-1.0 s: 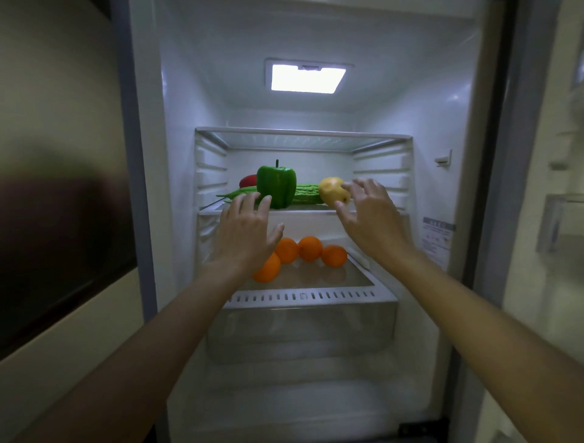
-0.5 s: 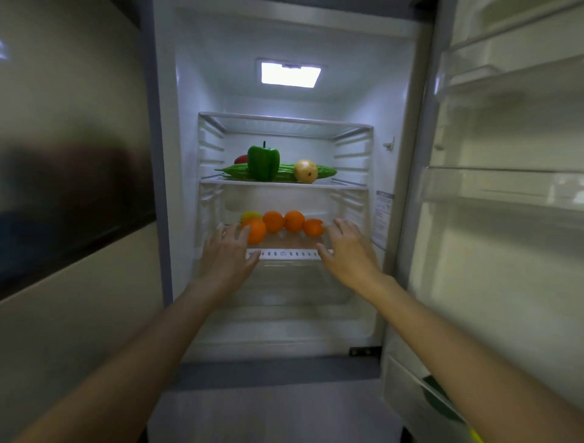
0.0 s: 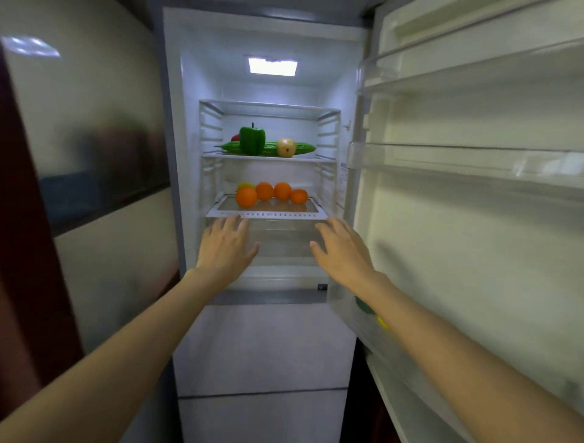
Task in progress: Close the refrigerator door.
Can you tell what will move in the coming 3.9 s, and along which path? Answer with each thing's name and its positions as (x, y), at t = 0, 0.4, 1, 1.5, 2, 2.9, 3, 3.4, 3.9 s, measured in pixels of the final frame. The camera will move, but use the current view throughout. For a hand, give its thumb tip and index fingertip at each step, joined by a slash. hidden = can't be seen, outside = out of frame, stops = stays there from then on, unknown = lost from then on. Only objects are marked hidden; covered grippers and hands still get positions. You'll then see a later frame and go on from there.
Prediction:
upper refrigerator door: (465, 192) (465, 192) (465, 192) outside outside (376, 228) (332, 211) (268, 193) (253, 179)
left hand: (258, 241)/(247, 218) (275, 318)/(260, 281) outside/(347, 386) (524, 434)/(480, 366) outside/(449, 396) outside outside/(91, 442) (70, 442)/(56, 378) (124, 317)/(112, 288)
right hand: (313, 239)/(319, 225) (388, 319)/(393, 288) outside outside outside outside/(336, 389) outside/(281, 367) (138, 358)/(168, 290) (152, 285)/(161, 240)

